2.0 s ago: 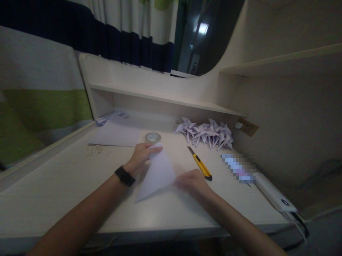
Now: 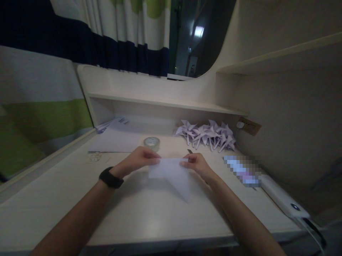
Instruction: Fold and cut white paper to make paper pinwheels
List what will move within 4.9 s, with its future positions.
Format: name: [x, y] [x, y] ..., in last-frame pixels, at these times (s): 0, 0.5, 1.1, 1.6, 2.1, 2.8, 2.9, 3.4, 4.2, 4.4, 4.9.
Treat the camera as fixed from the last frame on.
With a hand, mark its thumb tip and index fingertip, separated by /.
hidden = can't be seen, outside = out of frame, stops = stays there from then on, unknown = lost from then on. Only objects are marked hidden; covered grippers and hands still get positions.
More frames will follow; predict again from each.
white paper folded into a triangle: [174, 176] [180, 181] [176, 181] [173, 172] [176, 182] [174, 175] [174, 175] [172, 176] [177, 175] [178, 179] [180, 178]
left hand: [161, 161]/[161, 162] [167, 169]/[163, 177] [171, 169]/[166, 176] [163, 163]/[159, 172] [165, 164]/[166, 171] [163, 161]/[164, 159] [163, 161]/[164, 159] [163, 160]/[162, 157] [164, 163]/[165, 164] [163, 167]/[165, 162] [158, 159]/[161, 158]
right hand: [181, 164]/[182, 164] [182, 163]/[184, 167] [177, 163]/[180, 170] [185, 162]/[180, 151] [178, 165]/[177, 166] [183, 157]/[183, 159] [183, 158]/[183, 156] [179, 166]/[180, 158] [181, 164]/[181, 159] [184, 165]/[182, 161] [188, 163]/[185, 159]

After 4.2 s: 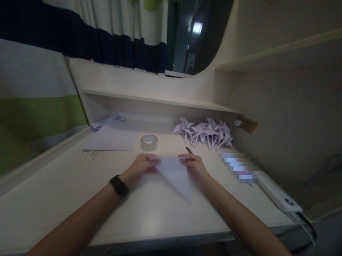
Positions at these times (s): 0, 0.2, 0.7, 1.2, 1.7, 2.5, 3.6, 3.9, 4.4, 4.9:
white paper folded into a triangle: [175, 173] [177, 177] [178, 176] [176, 170] [168, 182] [175, 181] [173, 180] [173, 184] stops
yellow utility knife: [191, 154] [191, 154] [191, 154] [191, 154] [191, 154] [194, 165] [194, 190] [195, 195] [193, 195] [193, 199]
left hand: [162, 162]/[163, 162] [160, 165]/[163, 160] [156, 157]/[159, 156] [159, 156]/[161, 155] [137, 195]/[149, 196] [168, 202]/[175, 177] [170, 196]/[171, 177] [172, 194]/[172, 176] [176, 195]/[182, 182] [176, 196]/[182, 184]
right hand: [179, 162]/[179, 157] [182, 163]/[180, 159] [186, 161]/[183, 156] [187, 157]/[185, 153] [196, 191]/[186, 192] [195, 168]/[195, 166] [200, 191]/[191, 187] [204, 195]/[192, 190] [190, 196]/[184, 192] [188, 198]/[184, 195]

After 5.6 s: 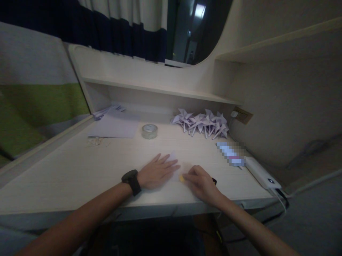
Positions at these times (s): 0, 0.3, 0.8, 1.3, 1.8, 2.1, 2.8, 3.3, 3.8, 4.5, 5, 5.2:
white paper folded into a triangle: [170, 170] [170, 171] [166, 162] [164, 159] [163, 162] [165, 164] [171, 167] [173, 169] [173, 172] [173, 173] [172, 171] [170, 166]
yellow utility knife: [188, 178] [194, 192] [199, 183] [199, 182] [205, 163] [202, 159] [193, 168] [190, 174] [189, 174] [189, 176] [193, 170] [194, 169]
right hand: [187, 181]/[183, 179] [194, 195]/[188, 192] [197, 185]/[192, 182] [197, 184]/[192, 180] [203, 166]/[199, 163] [199, 162]/[195, 158] [190, 171]/[187, 166] [189, 177]/[187, 158] [192, 175]/[188, 162] [192, 178]/[187, 167] [194, 174]/[191, 162] [195, 173]/[191, 161]

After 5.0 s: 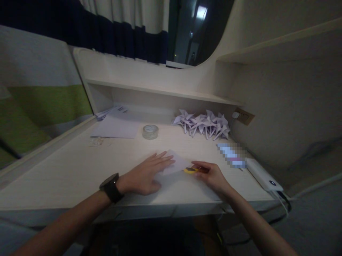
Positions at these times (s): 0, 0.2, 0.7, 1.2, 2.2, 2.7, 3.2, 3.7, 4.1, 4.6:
white paper folded into a triangle: [172, 171] [170, 167] [148, 154] [151, 170] [162, 167] [161, 167] [162, 168] [161, 169] [157, 167] [155, 174]
yellow utility knife: [192, 171] [194, 169] [217, 170] [192, 166] [186, 170] [184, 173] [183, 174] [183, 184] [194, 174] [197, 169]
left hand: [161, 185]/[174, 163] [164, 166]/[173, 163] [159, 142]/[157, 134] [161, 172]/[162, 162] [169, 169]/[177, 164] [168, 170]/[175, 164] [165, 169]/[173, 163] [166, 168]/[174, 162] [165, 173]/[163, 158] [161, 169]/[157, 166]
right hand: [194, 175]/[191, 163] [195, 173]/[191, 161] [217, 169]/[210, 162] [197, 169]/[192, 165] [187, 172]/[182, 169] [188, 177]/[182, 171] [184, 177]/[179, 173] [186, 185]/[179, 181] [195, 177]/[189, 173] [197, 171]/[192, 166]

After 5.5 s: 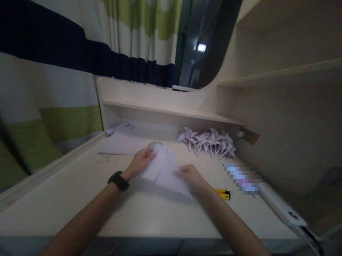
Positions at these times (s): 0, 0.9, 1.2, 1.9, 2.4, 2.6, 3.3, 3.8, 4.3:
white paper folded into a triangle: [172, 176] [174, 175] [173, 175] [183, 164] [185, 166] [187, 167] [189, 166] stops
white paper strip: [153, 163] [145, 165] [136, 171] [155, 174] [158, 173] [156, 170] [170, 159] [170, 170] [170, 170]
left hand: [155, 154]/[155, 155] [146, 155]/[145, 158] [138, 161]/[137, 161] [160, 176]/[158, 176] [156, 177]/[162, 163] [160, 165]/[161, 158] [162, 154]/[164, 151] [164, 172]/[165, 172] [165, 175]/[163, 179]
right hand: [174, 173]/[175, 178] [176, 170]/[176, 175] [176, 169]/[176, 175] [185, 159]/[187, 163] [190, 166]/[190, 163] [181, 161]/[182, 161] [179, 162]/[180, 165] [180, 174]/[178, 176] [181, 177]/[179, 179]

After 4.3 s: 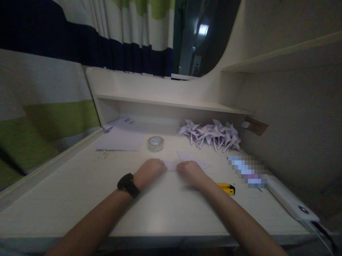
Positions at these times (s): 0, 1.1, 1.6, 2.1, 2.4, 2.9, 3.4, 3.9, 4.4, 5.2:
right hand: [182, 172]/[180, 174] [177, 171]/[173, 172] [177, 172]/[174, 174] [179, 169]/[175, 170] [179, 171]/[176, 172] [179, 173]/[176, 174] [179, 169]/[175, 170] [175, 172]/[172, 169] [175, 171]/[173, 172] [177, 170]/[172, 171]

